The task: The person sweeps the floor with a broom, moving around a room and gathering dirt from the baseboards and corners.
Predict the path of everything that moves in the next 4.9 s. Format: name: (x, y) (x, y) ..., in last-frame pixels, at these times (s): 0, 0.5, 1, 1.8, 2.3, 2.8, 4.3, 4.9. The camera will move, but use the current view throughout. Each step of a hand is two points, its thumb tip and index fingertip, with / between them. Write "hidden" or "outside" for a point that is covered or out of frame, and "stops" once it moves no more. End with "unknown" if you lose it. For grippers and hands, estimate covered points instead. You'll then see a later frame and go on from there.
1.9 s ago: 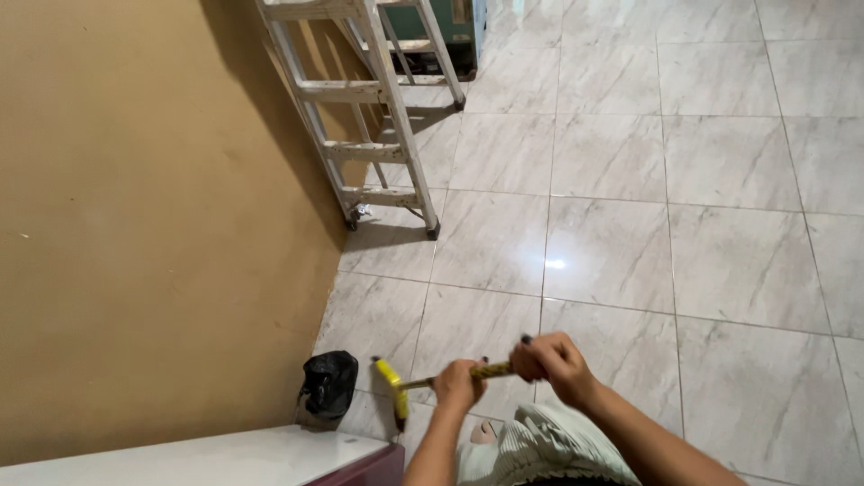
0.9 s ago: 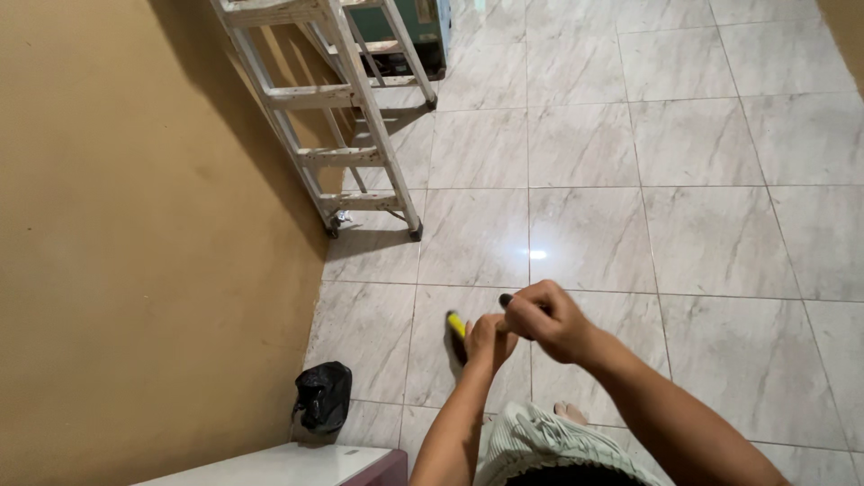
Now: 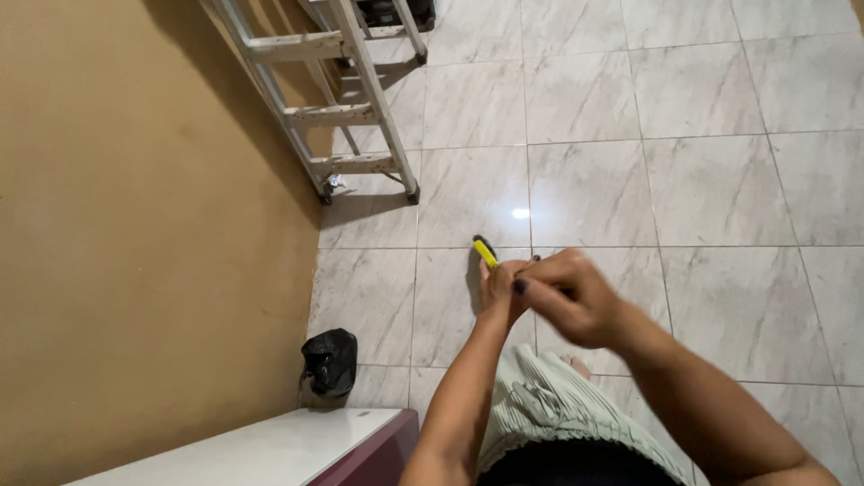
yellow broom with black-patterned handle: (502, 277) (464, 279) (478, 182) (485, 118) (444, 138) (407, 92) (483, 44) (538, 50)
left hand: (535, 264)/(536, 277) (468, 272)/(470, 291) (486, 193)/(491, 212) (496, 138)/(494, 153) (456, 164)/(458, 166) (422, 123)/(423, 131) (513, 85)/(501, 103) (553, 110)/(549, 113)
right hand: (526, 286)/(536, 312) (512, 241)/(534, 273) (523, 102)/(551, 137) (510, 43)/(528, 76) (455, 77)/(475, 98) (427, 2)/(444, 32) outside/(483, 19) outside/(543, 11)

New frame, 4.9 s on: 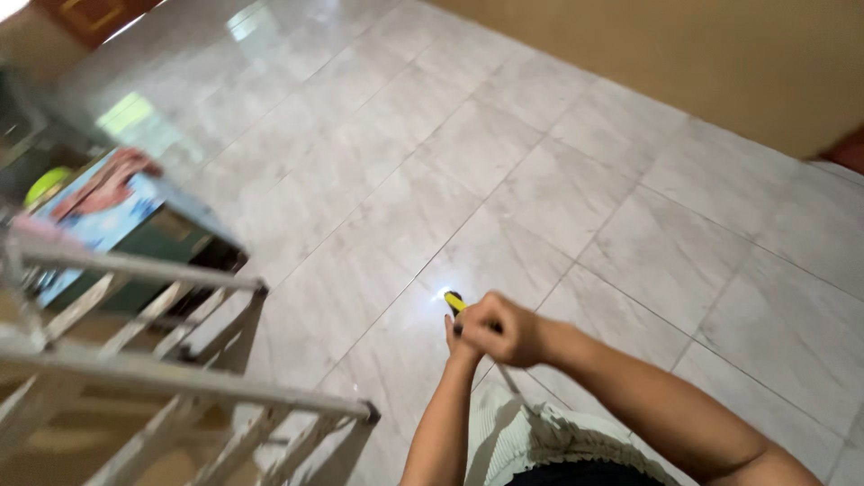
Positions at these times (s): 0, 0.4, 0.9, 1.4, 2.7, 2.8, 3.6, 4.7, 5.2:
yellow broom with black-patterned handle: (464, 315) (493, 285) (483, 296) (578, 427) outside outside outside (860, 421) outside
left hand: (497, 319)/(490, 318) (515, 281)/(502, 298) (504, 305)/(488, 308) (577, 468)/(577, 460) (672, 482)/(659, 465) outside/(662, 466) outside (789, 415)/(772, 405) outside/(842, 416)
right hand: (468, 334)/(495, 341) (526, 255)/(558, 290) (531, 307)/(526, 333) (628, 446)/(601, 457) outside outside outside outside outside

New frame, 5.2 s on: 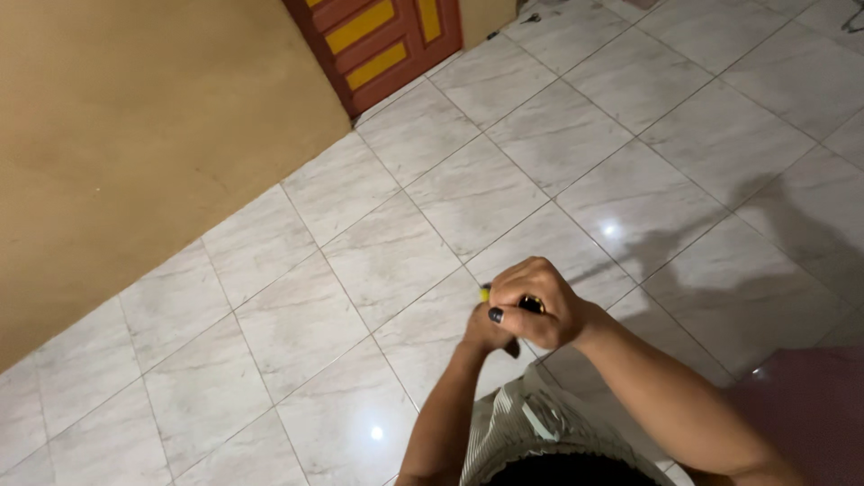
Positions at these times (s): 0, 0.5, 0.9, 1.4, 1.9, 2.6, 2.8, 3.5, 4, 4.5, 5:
yellow broom with black-patterned handle: (502, 308) (477, 305) (520, 245) (477, 205) (519, 162) (480, 120) (466, 127) (376, 98) (344, 151) (358, 73) (343, 77)
left hand: (526, 314)/(520, 317) (479, 311)/(473, 309) (540, 253)/(535, 242) (481, 223)/(477, 229) (525, 187)/(516, 178) (495, 158)/(486, 154) (487, 146)/(480, 137) (413, 134)/(409, 136) (368, 179)/(368, 185) (399, 105)/(399, 106) (364, 112)/(365, 120)
right hand: (508, 315)/(529, 319) (546, 261)/(558, 281) (516, 214)/(536, 226) (528, 130)/(540, 151) (510, 119)/(521, 125) (490, 30)/(505, 45) (437, 64)/(458, 69) (350, 7)/(368, 29) (337, 82)/(352, 97) (316, 8)/(335, 21) outside/(351, 11)

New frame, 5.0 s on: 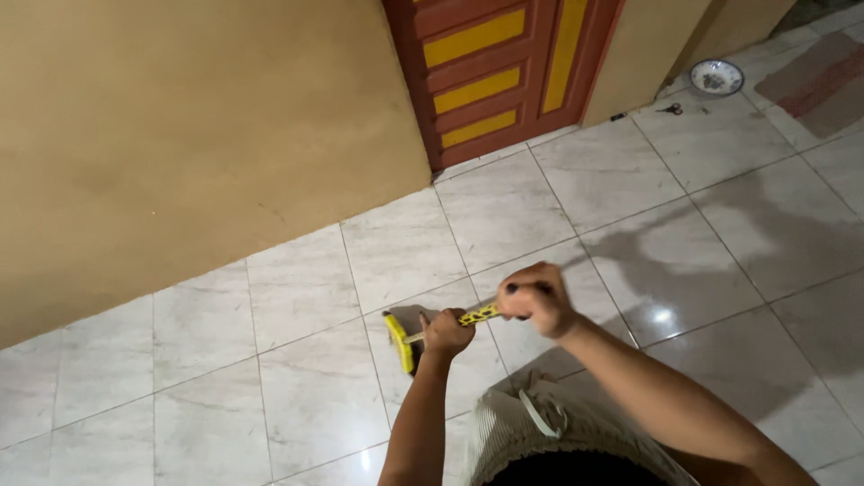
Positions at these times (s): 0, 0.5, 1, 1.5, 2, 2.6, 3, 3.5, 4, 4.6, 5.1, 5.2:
yellow broom with black-patterned handle: (467, 317) (518, 257) (477, 235) (432, 206) (374, 180) (334, 225) (371, 163) (355, 168) (400, 87) (388, 78) (370, 98) (355, 108)
left hand: (473, 321)/(470, 322) (535, 283)/(534, 271) (476, 253)/(474, 252) (464, 228)/(463, 225) (405, 204)/(406, 207) (356, 243)/(357, 244) (407, 195)/(408, 189) (373, 195)/(374, 198) (430, 123)/(431, 114) (407, 110)/(405, 116) (401, 146)/(398, 134) (377, 139)/(376, 141)
right hand: (516, 288)/(523, 310) (526, 242)/(544, 255) (539, 164)/(555, 190) (416, 188)/(437, 194) (380, 100)/(395, 126) (336, 173)/(335, 186) (341, 100)/(353, 116) (360, 105)/(365, 118) (357, 15)/(377, 25) outside (353, 40)/(367, 47) (347, 48)/(355, 58)

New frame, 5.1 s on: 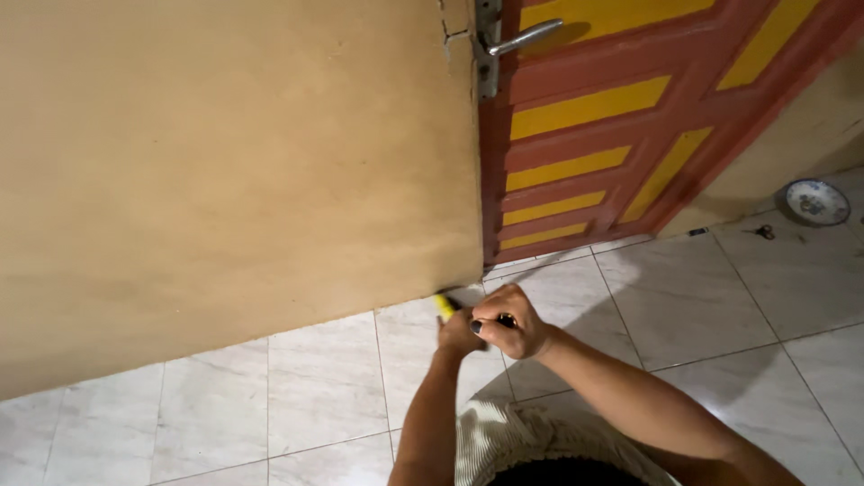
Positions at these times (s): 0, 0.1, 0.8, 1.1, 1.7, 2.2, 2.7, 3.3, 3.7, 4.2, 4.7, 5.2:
yellow broom with black-patterned handle: (468, 320) (446, 327) (367, 344) (292, 392) (271, 370) (226, 337) (228, 296) (183, 268) (130, 324) (62, 327) (38, 371) (25, 356)
left hand: (487, 343)/(482, 318) (457, 327)/(453, 323) (409, 339)/(407, 336) (328, 389)/(320, 383) (335, 365)/(329, 361) (269, 336)/(271, 337) (279, 303)/(276, 306) (244, 274)/(246, 279) (182, 324)/(183, 330) (148, 321)/(150, 332) (103, 368)/(107, 368) (110, 347)/(116, 345)
right hand: (484, 328)/(501, 331) (471, 326)/(477, 333) (321, 333)/(329, 345) (280, 368)/(293, 385) (187, 384)/(207, 390) (204, 281)/(217, 301) (158, 259)/(184, 274) (73, 218)/(104, 233) (72, 298)/(93, 308) outside outside outside

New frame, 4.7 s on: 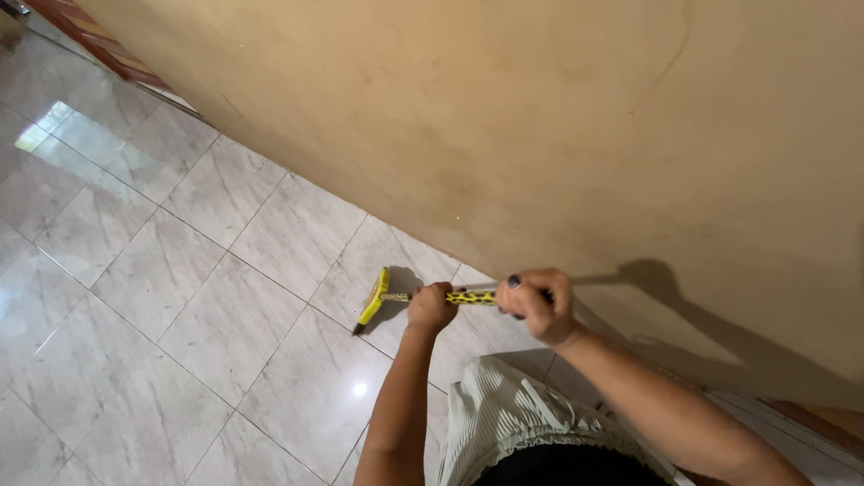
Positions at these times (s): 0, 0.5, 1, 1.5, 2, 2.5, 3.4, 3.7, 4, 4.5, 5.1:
yellow broom with black-patterned handle: (455, 297) (479, 294) (447, 276) (408, 324) (405, 298) (353, 331) (349, 466) outside outside outside outside
left hand: (457, 298)/(454, 295) (496, 300)/(490, 292) (465, 275)/(457, 283) (426, 308)/(422, 313) (428, 292)/(424, 299) (370, 318)/(366, 323) (351, 421)/(365, 426) (386, 467)/(397, 483) (378, 481)/(382, 483) outside outside
right hand: (517, 280)/(529, 311) (490, 261)/(503, 289) (497, 225)/(507, 265) (416, 328)/(430, 343) (388, 254)/(404, 274) (345, 262)/(380, 280) outside/(363, 455) outside/(301, 461) outside outside outside

